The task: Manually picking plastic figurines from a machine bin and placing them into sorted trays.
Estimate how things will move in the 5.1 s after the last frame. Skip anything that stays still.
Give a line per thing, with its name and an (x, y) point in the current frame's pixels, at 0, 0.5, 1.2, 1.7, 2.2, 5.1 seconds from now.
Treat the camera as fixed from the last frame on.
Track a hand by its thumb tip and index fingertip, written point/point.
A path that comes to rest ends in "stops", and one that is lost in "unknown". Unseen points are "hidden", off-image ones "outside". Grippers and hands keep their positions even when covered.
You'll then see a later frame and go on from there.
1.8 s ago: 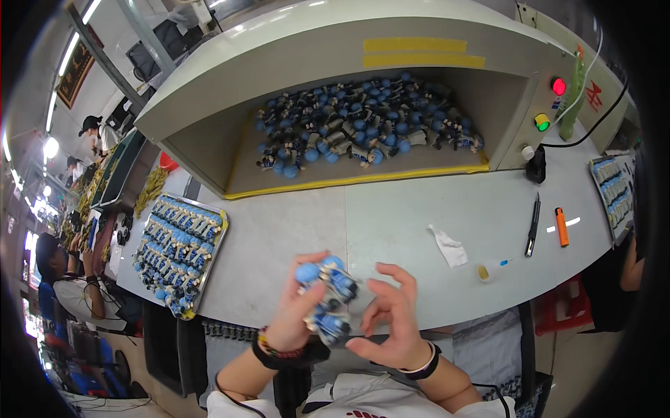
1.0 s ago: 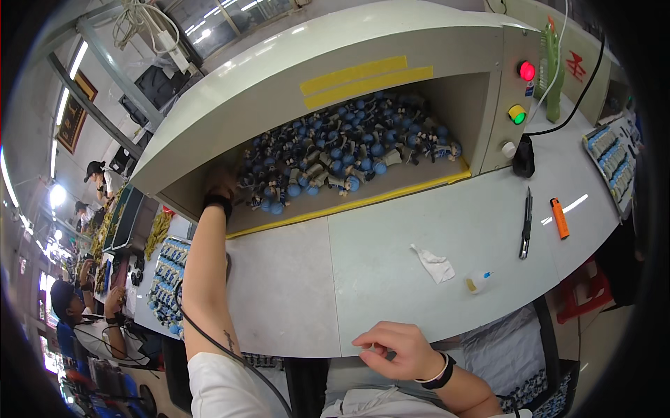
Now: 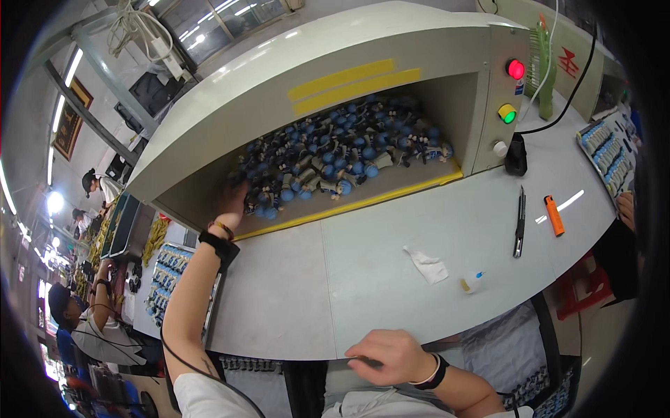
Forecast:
bunch of blue-capped figurines: hidden hidden outside outside (486, 417) hidden
left hand: (248, 190)/(238, 177) (343, 371)/(331, 314) (340, 338)/(334, 301) (339, 347)/(323, 300) (331, 337)/(327, 301) unknown
right hand: (353, 361)/(353, 357) (363, 383)/(362, 378) (490, 408)/(500, 405) outside/(486, 416) outside/(485, 412) (387, 340)/(387, 341)

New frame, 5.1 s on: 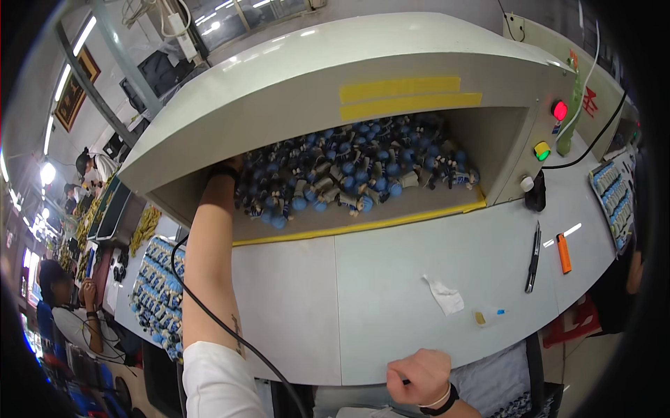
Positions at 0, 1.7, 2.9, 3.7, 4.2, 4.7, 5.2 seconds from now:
right hand: (393, 368)/(393, 369) (383, 364)/(387, 367) (488, 404)/(498, 404) outside outside outside outside

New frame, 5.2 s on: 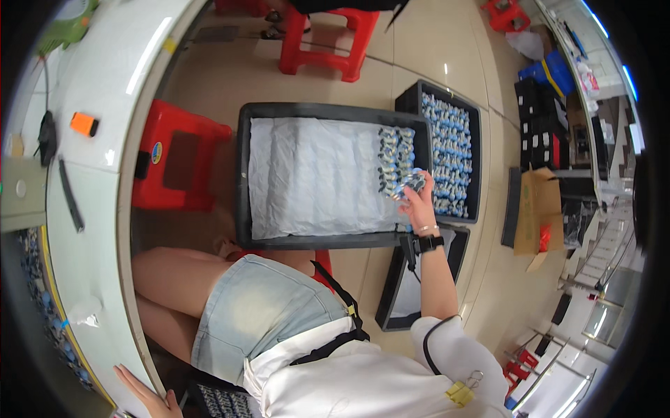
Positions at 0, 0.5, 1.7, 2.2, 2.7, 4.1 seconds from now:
bunch of blue-capped figurines: (409, 185) (171, 400) (99, 380) hidden hidden hidden
left hand: (171, 390)/(122, 369) (165, 402)/(152, 361) (95, 379)/(91, 378) (110, 392)/(99, 395) (110, 391)/(94, 380) (110, 397)/(101, 398)
right hand: (403, 190)/(416, 173) (211, 410)/(167, 404) (150, 384)/(143, 374) (154, 382)/(147, 371) (148, 383)/(146, 372) (156, 382)/(150, 375)

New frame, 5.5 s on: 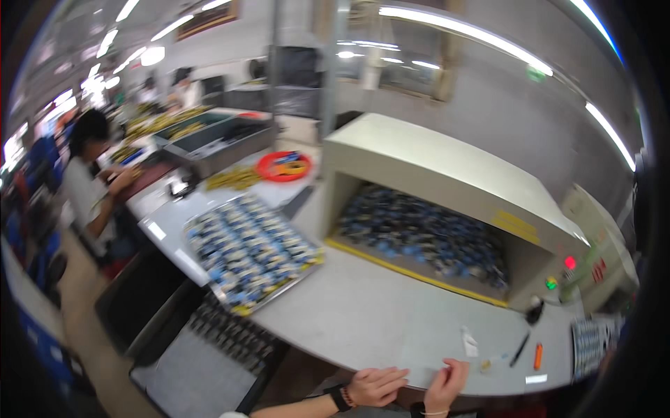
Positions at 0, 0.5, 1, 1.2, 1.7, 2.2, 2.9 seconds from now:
left hand: (395, 388)/(403, 379) (391, 384)/(400, 375) (389, 383)/(398, 376) (389, 386)/(396, 379) (374, 371)/(377, 363) (372, 353)/(378, 343) (372, 375)/(363, 365)
right hand: (445, 371)/(443, 365) (443, 371)/(443, 359) (446, 374)/(445, 362) (444, 379)/(441, 369) (421, 367)/(426, 361) (403, 348)/(406, 343) (440, 374)/(444, 371)

